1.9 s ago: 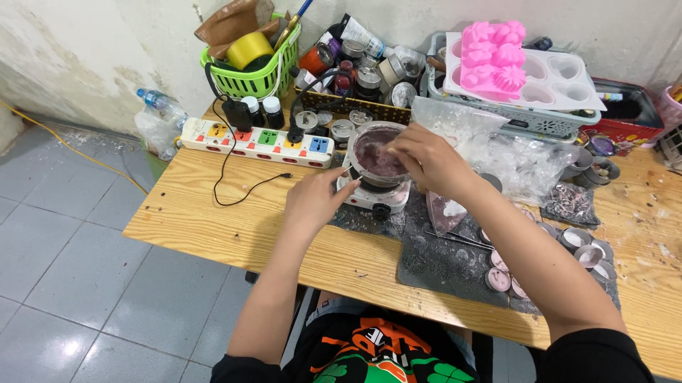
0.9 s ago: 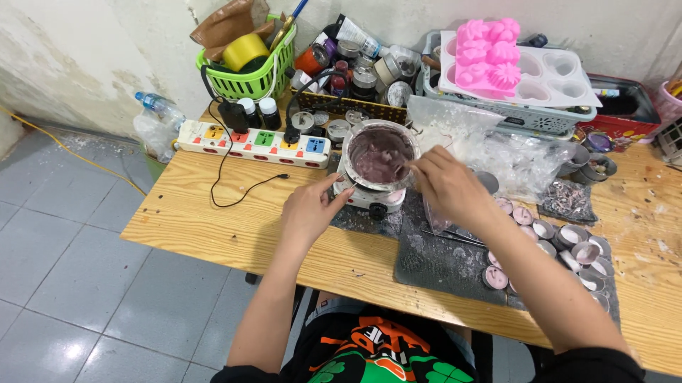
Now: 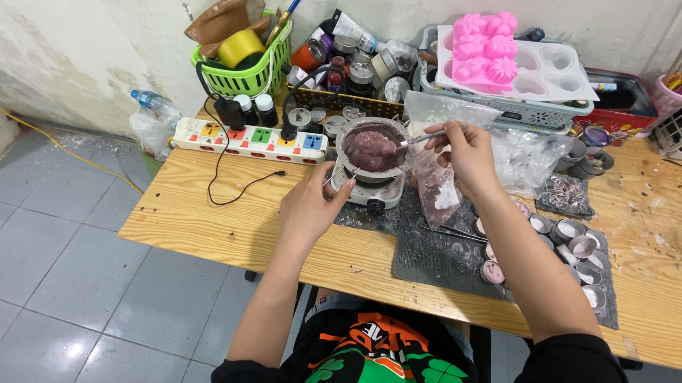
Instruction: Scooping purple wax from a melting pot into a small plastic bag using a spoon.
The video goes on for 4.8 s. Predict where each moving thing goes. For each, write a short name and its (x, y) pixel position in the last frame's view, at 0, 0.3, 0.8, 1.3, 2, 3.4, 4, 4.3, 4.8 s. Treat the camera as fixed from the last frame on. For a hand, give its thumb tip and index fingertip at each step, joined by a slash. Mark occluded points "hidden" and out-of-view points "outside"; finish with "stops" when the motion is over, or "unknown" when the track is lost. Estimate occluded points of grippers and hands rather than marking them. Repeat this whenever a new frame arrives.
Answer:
metal spoon: (413, 141) (420, 133) (419, 131) (420, 130) (433, 119) (423, 116) (426, 116) (438, 115) (526, 110)
small plastic bag of purple wax: (438, 189) (438, 189) (440, 184) (442, 185) (445, 180) (447, 178) stops
left hand: (352, 185)/(330, 166) (353, 182)/(331, 152) (455, 222)/(433, 178) (458, 215)/(444, 175) (461, 217)/(452, 176) (460, 214)/(448, 176) (459, 212)/(438, 172) (458, 212)/(435, 172) (463, 214)/(441, 176)
right hand: (448, 123)/(429, 133) (454, 113)/(434, 123) (453, 108)/(434, 120) (458, 105)/(438, 117) (476, 90)/(454, 106) (464, 89)/(444, 104) (471, 89)/(448, 103) (485, 89)/(462, 103) (585, 65)/(555, 89)

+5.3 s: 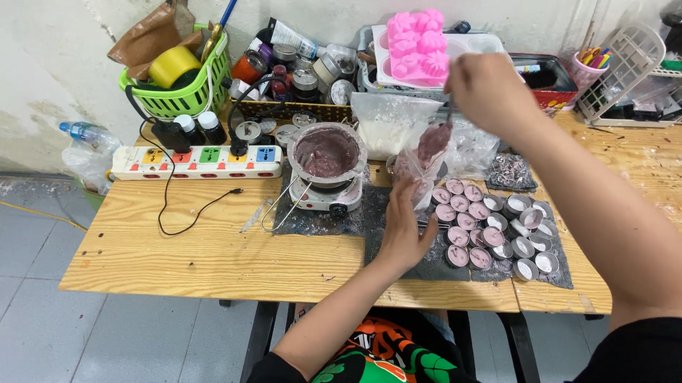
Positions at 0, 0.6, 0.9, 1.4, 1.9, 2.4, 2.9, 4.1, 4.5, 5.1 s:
metal spoon: (449, 115) (427, 155) (428, 158) (435, 153) (447, 147) (475, 133) (484, 114) (361, 130) (327, 153) (325, 136)
small plastic bag of purple wax: (416, 179) (419, 181) (419, 182) (422, 182) (428, 182) (430, 171) (420, 164) (387, 202) stops
left hand: (435, 217)/(413, 180) (432, 213)/(406, 177) (431, 211)/(405, 176) (432, 211)/(410, 176) (435, 209)/(406, 172) (445, 192)/(401, 152) (423, 182)/(407, 177) (342, 230)/(325, 228) (307, 188)/(278, 185) (311, 184)/(291, 192)
right hand: (452, 61)/(451, 82) (414, 126)/(428, 132) (416, 136)/(432, 142) (434, 143)/(446, 147) (459, 151)/(458, 146) (492, 129)/(485, 131) (532, 96)/(511, 108) (387, 121)/(376, 121) (342, 160)/(327, 150) (329, 138)/(336, 137)

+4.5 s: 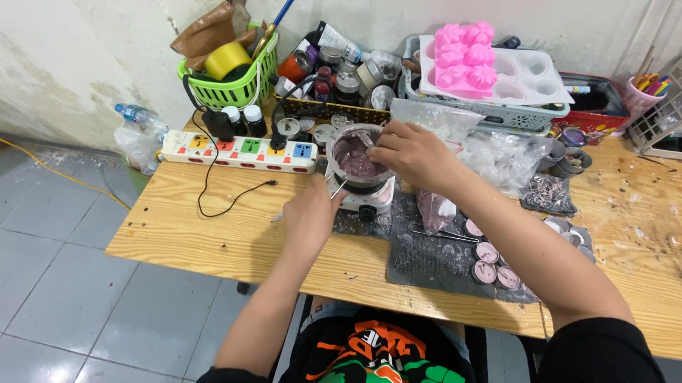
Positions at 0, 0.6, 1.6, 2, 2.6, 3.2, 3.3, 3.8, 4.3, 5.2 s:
metal spoon: (371, 155) (371, 138) (357, 154) (384, 153) (366, 160) (373, 158) (380, 149) (357, 152) (361, 136) (384, 140)
left hand: (347, 188)/(319, 181) (349, 184)/(328, 190) (340, 183)/(323, 182) (338, 179)/(323, 167) (330, 175)/(324, 162) (330, 175)/(324, 161) (331, 175)/(325, 160) (331, 175)/(324, 163) (334, 172)/(326, 160) (340, 172)/(322, 172)
right hand: (385, 164)/(372, 152) (374, 141)/(381, 141) (363, 153)/(360, 150) (389, 148)/(388, 143) (385, 161)/(378, 155) (388, 162)/(380, 157) (384, 150)/(381, 144) (368, 157)/(362, 152) (371, 137)/(369, 132) (414, 144)/(388, 137)

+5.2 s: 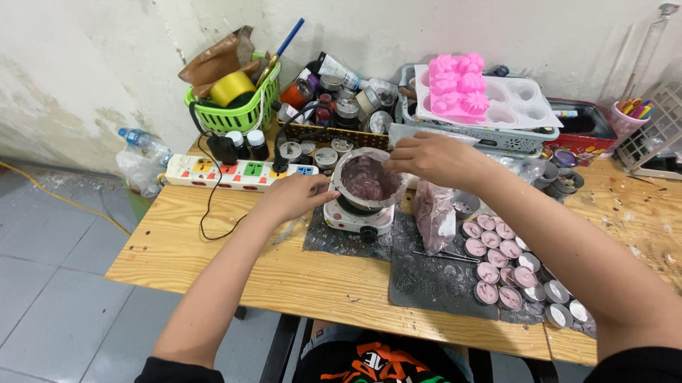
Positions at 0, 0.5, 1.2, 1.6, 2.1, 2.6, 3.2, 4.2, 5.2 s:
metal spoon: (380, 165) (376, 170) (387, 166) (376, 153) (372, 159) (370, 166) (379, 183) (417, 172) (411, 166)
metal melting pot with wire handle: (368, 179) (368, 178) (370, 180) (378, 175) (378, 177) (380, 179) (379, 180) (386, 183) (381, 180)
left hand: (338, 196)/(321, 196) (339, 198)/(316, 198) (341, 201)/(321, 202) (363, 206)/(341, 214) (364, 208)/(343, 215) (364, 210)/(341, 216) (360, 212)/(339, 217) (357, 212)/(333, 215) (359, 210)/(336, 220)
right hand: (410, 169)/(385, 163) (393, 182)/(381, 173) (403, 172)/(393, 172) (379, 134)/(389, 142) (377, 146)/(383, 146) (380, 150)/(375, 146) (391, 184)/(381, 176) (435, 178)/(426, 170) (428, 178)/(422, 170)

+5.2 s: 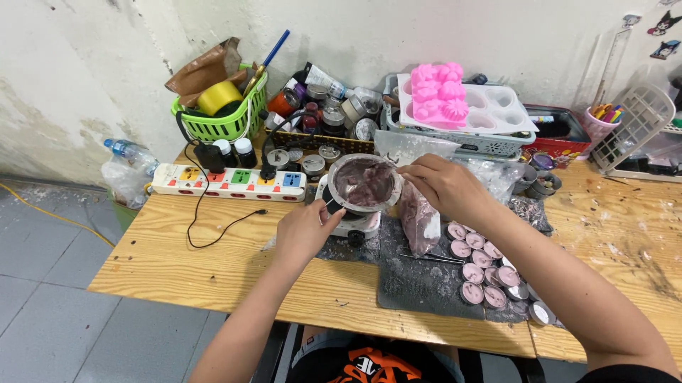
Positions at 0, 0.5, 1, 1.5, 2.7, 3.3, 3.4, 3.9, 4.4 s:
metal spoon: (391, 168) (402, 171) (403, 176) (377, 190) (385, 176) (387, 191) (385, 198) (374, 197) (394, 184)
left hand: (344, 213)/(321, 223) (349, 212)/(327, 224) (349, 216)/(331, 224) (350, 226)/(335, 232) (353, 226)/(338, 233) (354, 227)/(338, 234) (354, 227)/(338, 234) (355, 227)/(341, 233) (342, 224)/(318, 212)
right hand: (408, 180)/(402, 172) (413, 180)/(410, 171) (422, 185)/(415, 180) (387, 194)/(381, 190) (396, 193)/(392, 182) (404, 203)/(397, 191) (400, 213)/(395, 198) (391, 188)/(381, 194) (430, 172)/(409, 178)

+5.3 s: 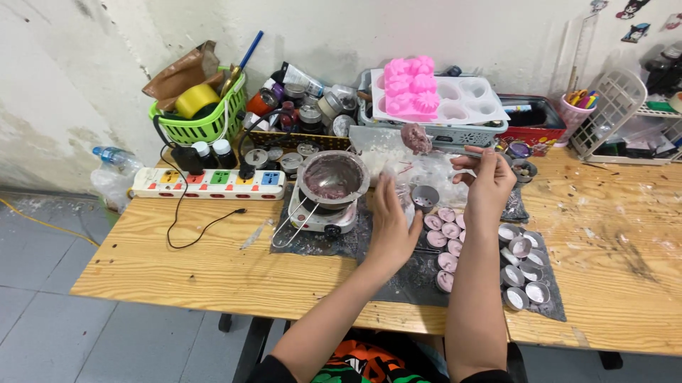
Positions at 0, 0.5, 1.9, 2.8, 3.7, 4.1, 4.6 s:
metal spoon: (450, 148) (449, 154) (414, 185) (424, 199) (426, 203) stops
small plastic bag of purple wax: (401, 197) (418, 203) (421, 200) (414, 199) (406, 190) (410, 193) (417, 197)
left hand: (423, 215)/(390, 178) (402, 194)/(395, 184) (409, 212)/(413, 201) (410, 214)/(413, 205) (407, 216)/(413, 207) (419, 215)/(420, 209) (413, 217)/(395, 186)
right hand: (491, 148)/(467, 150) (488, 151)/(466, 154) (426, 192)/(422, 185) (436, 207)/(434, 200) (446, 216)/(442, 208) (439, 218)/(435, 210) (447, 213)/(441, 207)

